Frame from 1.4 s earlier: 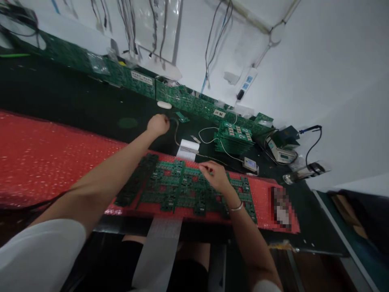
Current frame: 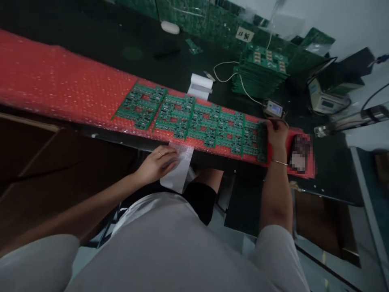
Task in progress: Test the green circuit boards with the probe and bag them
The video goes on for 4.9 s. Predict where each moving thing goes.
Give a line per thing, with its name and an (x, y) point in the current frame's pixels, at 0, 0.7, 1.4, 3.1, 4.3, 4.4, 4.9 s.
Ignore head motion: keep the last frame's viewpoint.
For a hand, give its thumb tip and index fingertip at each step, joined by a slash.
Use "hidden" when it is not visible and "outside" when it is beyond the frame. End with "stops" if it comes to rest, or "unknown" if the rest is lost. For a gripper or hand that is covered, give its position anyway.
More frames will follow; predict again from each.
test probe with thin wires: (268, 121) (270, 121) (268, 123) (260, 118) (266, 143) stops
white label strip: (178, 167) (177, 166) (176, 166) (206, 154) (206, 154) (196, 162) (180, 167)
left hand: (175, 161)/(179, 158) (170, 160)/(172, 157) (170, 156)/(169, 157) (257, 125)/(255, 126) (201, 142)/(205, 135) (189, 144)/(192, 139) (178, 159)/(178, 156)
right hand: (268, 121)/(266, 121) (271, 120)/(269, 123) (269, 121)/(268, 123) (260, 119)/(258, 118) (264, 143)/(262, 144) stops

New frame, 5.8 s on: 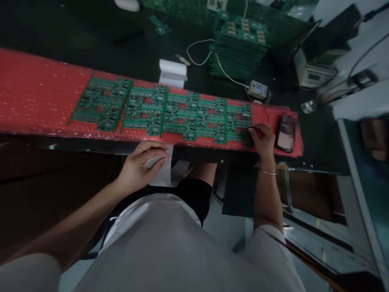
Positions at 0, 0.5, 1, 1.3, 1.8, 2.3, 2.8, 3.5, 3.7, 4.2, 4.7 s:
test probe with thin wires: (253, 128) (262, 125) (262, 125) (264, 124) (244, 121) (241, 122) (241, 122) (243, 122) (247, 120) stops
white label strip: (163, 165) (160, 154) (160, 154) (160, 154) (160, 154) (161, 164) (163, 164) (162, 164) (162, 169) stops
left hand: (168, 156)/(170, 157) (246, 138)/(246, 141) (247, 138)/(247, 139) (244, 145)/(246, 145) (216, 168)/(221, 161) (161, 155)/(166, 149) (156, 159)/(159, 157) (160, 151)/(162, 153) (206, 124)/(206, 127) (232, 115)/(231, 117) (231, 114)/(233, 114)
right hand: (252, 128)/(253, 131) (261, 124)/(259, 128) (262, 124)/(259, 128) (263, 123)/(258, 127) (241, 123)/(237, 123) (239, 125)/(236, 124) (238, 126)/(238, 124) (241, 125)/(240, 123) (246, 122)/(245, 121) stops

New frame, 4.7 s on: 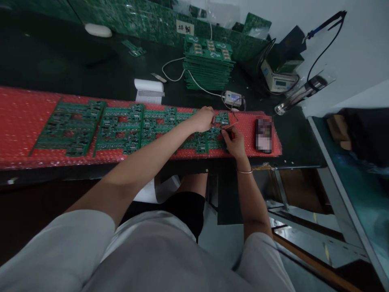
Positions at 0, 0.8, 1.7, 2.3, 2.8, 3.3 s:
test probe with thin wires: (225, 128) (201, 105) (199, 107) (198, 108) (198, 107) (201, 104)
left hand: (210, 124)/(212, 124) (179, 167)/(186, 157) (142, 180)/(143, 177) (137, 180)/(140, 181) (194, 120)/(194, 123) (195, 121)/(197, 120)
right hand: (223, 130)/(222, 129) (192, 103)/(199, 111) (193, 107)/(198, 112) (193, 107)/(198, 112) (194, 104)/(197, 110) (197, 100)/(200, 108)

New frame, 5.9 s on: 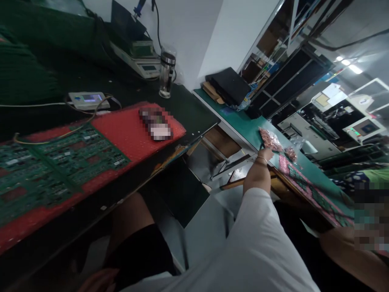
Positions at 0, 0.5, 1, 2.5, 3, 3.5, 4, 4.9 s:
test probe with thin wires: (18, 139) (18, 139) (18, 139) (70, 156) (73, 166) (73, 165) (69, 167) (75, 157)

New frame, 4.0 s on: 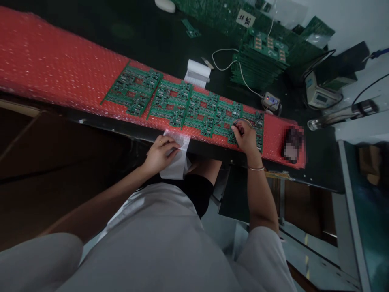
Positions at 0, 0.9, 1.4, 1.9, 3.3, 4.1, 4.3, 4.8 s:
test probe with thin wires: (235, 123) (241, 121) (241, 121) (230, 118) (230, 116) (229, 116) (235, 115) (234, 117)
white label strip: (176, 154) (173, 146) (173, 146) (173, 146) (175, 158) (176, 157) (174, 154) (174, 154)
left hand: (179, 148)/(180, 148) (229, 134)/(230, 137) (229, 142)/(232, 141) (218, 157)/(226, 145) (181, 149)/(182, 149) (181, 142)/(182, 145) (204, 115)/(205, 118) (220, 111)/(220, 113)
right hand: (232, 126)/(233, 127) (240, 122)/(239, 124) (241, 121)/(240, 123) (228, 118)/(225, 119) (225, 120)/(223, 119) (226, 119)/(225, 120) (231, 117)/(230, 116) (231, 116)/(230, 116)

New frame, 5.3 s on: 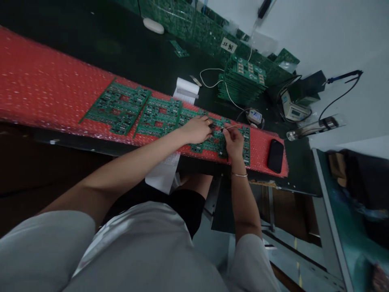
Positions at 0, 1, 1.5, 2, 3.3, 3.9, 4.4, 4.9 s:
test probe with thin wires: (227, 127) (203, 107) (204, 107) (204, 106) (201, 129) (199, 132) stops
white label strip: (163, 173) (163, 176) (164, 173) (158, 177) (158, 177) (159, 180) (162, 178) (163, 168)
left hand: (212, 133)/(212, 132) (165, 168)/(168, 165) (174, 168)/(176, 168) (183, 140)/(185, 144) (192, 125)/(201, 118) (165, 170)/(169, 164) (156, 174)/(163, 162) (150, 165)/(153, 166)
right hand: (224, 128)/(223, 128) (198, 106)/(202, 112) (200, 106)/(202, 110) (200, 106)/(202, 111) (197, 129)/(200, 135) (194, 133)/(198, 138) stops

